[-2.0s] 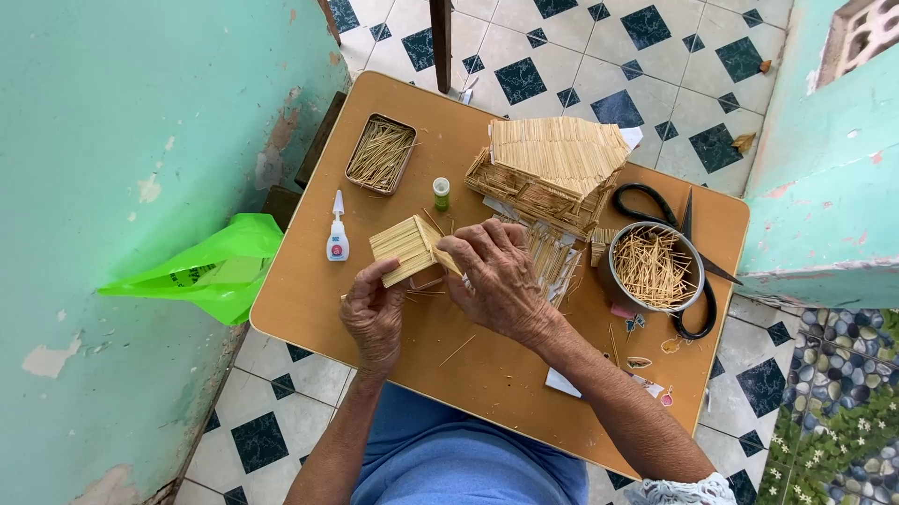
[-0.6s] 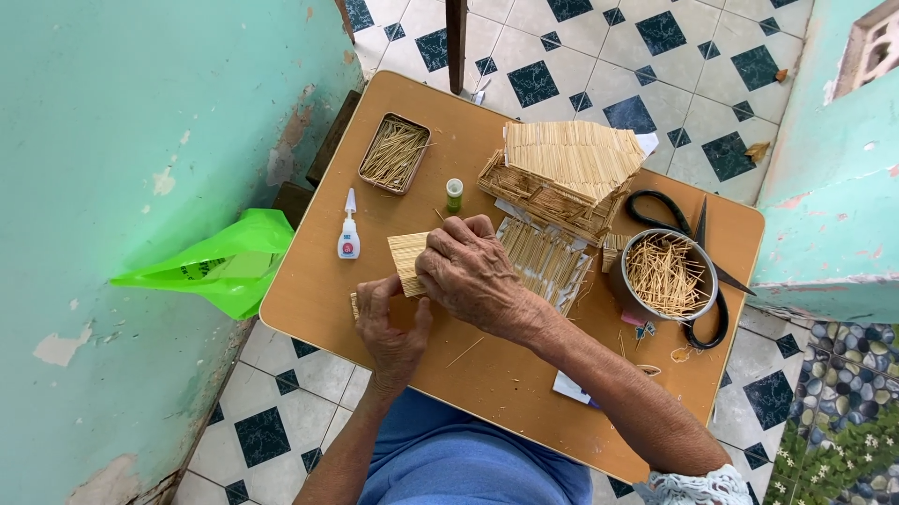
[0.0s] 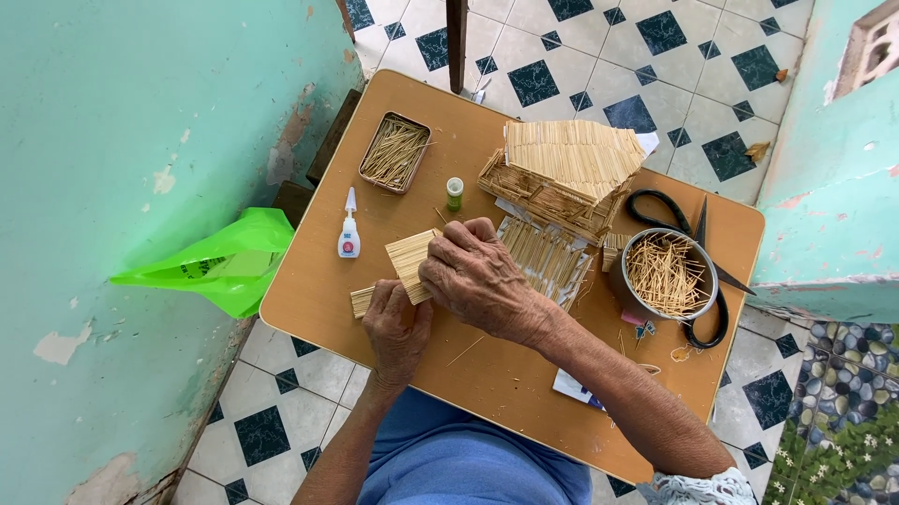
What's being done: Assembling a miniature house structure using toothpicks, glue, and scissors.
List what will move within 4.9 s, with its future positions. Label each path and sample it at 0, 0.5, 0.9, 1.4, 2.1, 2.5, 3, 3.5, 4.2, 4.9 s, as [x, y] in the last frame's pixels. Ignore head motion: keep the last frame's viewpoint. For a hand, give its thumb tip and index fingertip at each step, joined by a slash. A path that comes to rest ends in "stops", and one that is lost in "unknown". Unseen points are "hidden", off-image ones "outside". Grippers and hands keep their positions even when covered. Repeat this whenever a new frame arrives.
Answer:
small toothpick house with a pitched roof: [420, 267] [421, 268] [422, 267] [426, 269] [426, 268] [425, 263] [424, 263] [425, 262] [432, 258] [437, 254]
left hand: [428, 290]/[417, 290] [430, 291]/[419, 291] [431, 293]/[417, 293] [414, 295]/[413, 270] [439, 296]/[390, 244] [438, 294]/[398, 250] [438, 289]/[411, 256] [432, 287]/[418, 280] [436, 284]/[421, 292] [443, 284]/[425, 291]
right hand: [417, 277]/[438, 278] [418, 274]/[437, 278] [425, 270]/[439, 283] [416, 273]/[435, 286] [427, 270]/[440, 282] [429, 261]/[442, 274] [429, 260]/[442, 273] [432, 257]/[447, 270] [440, 257]/[453, 266] [449, 252]/[460, 263]

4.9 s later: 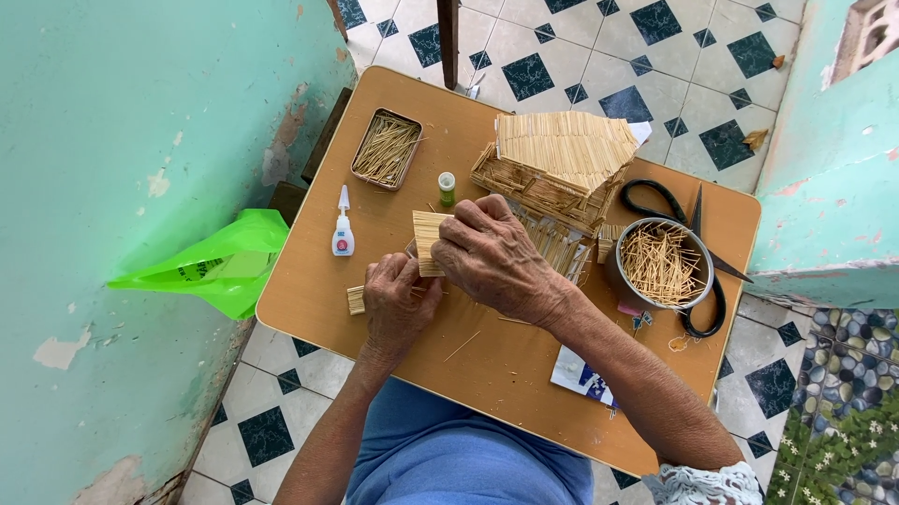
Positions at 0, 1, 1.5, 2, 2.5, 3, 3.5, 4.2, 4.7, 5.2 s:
small toothpick house with a pitched roof: [430, 248] [424, 250] [423, 255] [423, 256] [426, 256] [433, 249] [429, 249] [437, 274] [459, 282] [474, 290]
left hand: [438, 279]/[419, 287] [432, 280]/[416, 262] [435, 277]/[416, 258] [443, 279]/[422, 258] [443, 276]/[422, 253] [441, 263]/[424, 244] [444, 267]/[427, 260] [447, 298]/[429, 290] [459, 315]/[445, 289] [476, 324]/[468, 288]
right hand: [440, 246]/[452, 256] [430, 245]/[443, 261] [427, 251]/[441, 267] [423, 256]/[440, 269] [434, 258]/[442, 268] [434, 250]/[447, 260] [423, 257]/[445, 255] [415, 290]/[444, 278] [484, 357]/[470, 228] [502, 331]/[474, 236]

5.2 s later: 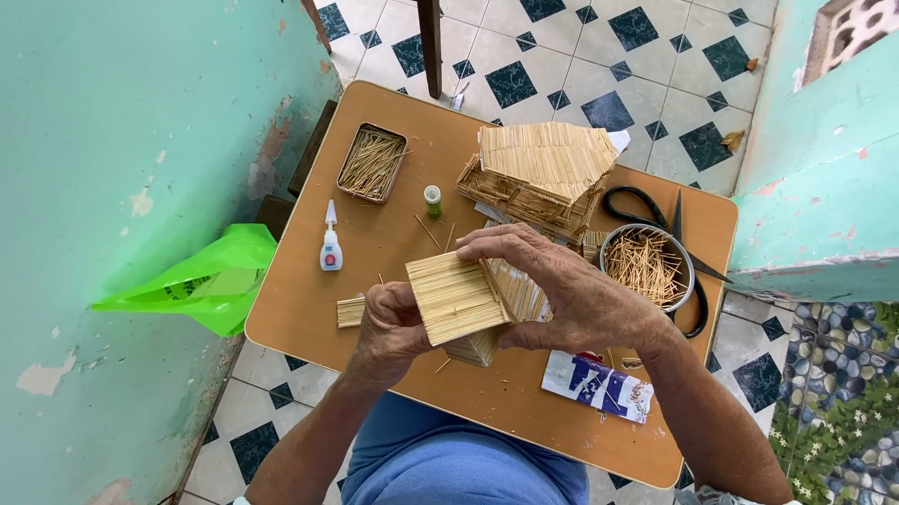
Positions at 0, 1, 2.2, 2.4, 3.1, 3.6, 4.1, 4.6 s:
small toothpick house with a pitched roof: [461, 304] [467, 293] [474, 284] [481, 286] [491, 291] [503, 290] [506, 290] [512, 289]
left hand: [464, 337]/[456, 302] [464, 309]/[458, 267] [476, 298]/[470, 261] [484, 301]/[486, 272] [504, 307]/[499, 281] [525, 311]/[519, 293] [525, 317]/[519, 292] [527, 328]/[516, 303]
right hand: [488, 345]/[458, 253] [539, 351]/[542, 283] [561, 337]/[557, 330] [546, 360]/[511, 329] [531, 342]/[512, 305] [543, 348]/[521, 318] [542, 347]/[525, 332] [532, 354]/[525, 332]

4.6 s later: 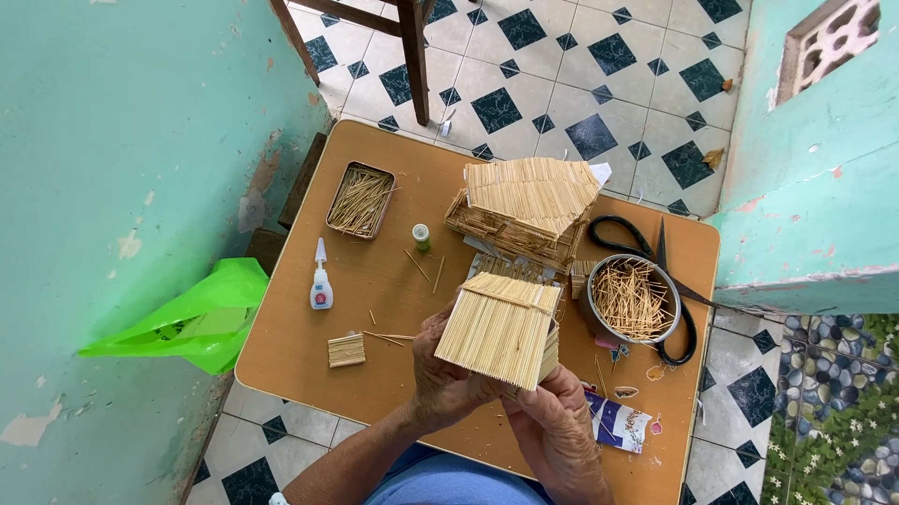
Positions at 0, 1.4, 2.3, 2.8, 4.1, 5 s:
small toothpick house with a pitched roof: [500, 331] [495, 326] [488, 347] [492, 357] [481, 351] [475, 350]
left hand: [515, 378]/[504, 349] [480, 354]/[494, 288] [481, 407]/[506, 319] [489, 425]/[509, 339] [478, 426]/[507, 334] [468, 379]/[481, 364]
right hand: [523, 394]/[516, 371] [517, 375]/[505, 341] [508, 393]/[490, 372] [513, 393]/[493, 365] [505, 377]/[485, 353] [487, 383]/[468, 353]

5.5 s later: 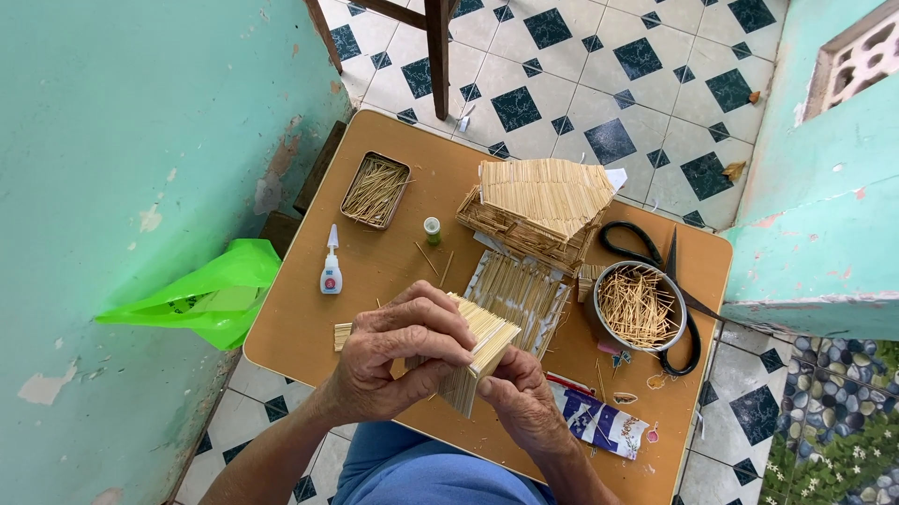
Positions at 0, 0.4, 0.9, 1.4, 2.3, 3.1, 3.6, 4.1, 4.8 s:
small toothpick house with a pitched roof: [469, 349] [466, 358] [478, 362] [477, 364] [479, 363] [496, 356] [506, 346] [507, 333] [481, 333]
left hand: [453, 370]/[469, 360] [453, 369]/[472, 360] [476, 368]/[503, 356] [481, 367]/[501, 351] [474, 353]/[525, 333] [447, 350]/[530, 315] [474, 339]/[535, 315] [495, 338]/[526, 301] [466, 308]/[525, 302]
right hand: [483, 384]/[465, 357] [484, 387]/[462, 359] [498, 384]/[474, 362] [499, 383]/[480, 365] [511, 385]/[488, 367] [543, 380]/[498, 331] [550, 379]/[511, 321] [539, 369]/[515, 317] [520, 359]/[502, 320]

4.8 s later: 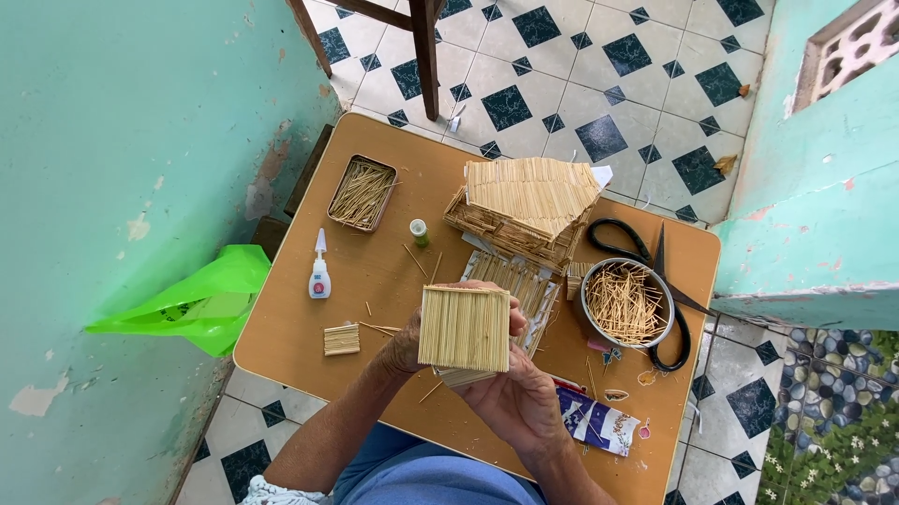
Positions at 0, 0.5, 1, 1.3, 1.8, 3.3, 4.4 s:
small toothpick house with a pitched roof: [465, 331] [473, 326] [477, 318] [473, 315] [466, 302] [450, 328] [475, 270]
left hand: [448, 307]/[509, 299] [452, 299]/[514, 289] [462, 321]/[509, 279] [451, 323]/[501, 278] [467, 316]/[502, 268] [420, 328]/[475, 291] [457, 277]/[464, 243]
right hand: [504, 356]/[487, 317] [514, 362]/[499, 309] [506, 360]/[495, 300] [505, 360]/[489, 303] [503, 370]/[486, 332] [503, 402]/[518, 338] [508, 294]/[513, 271]

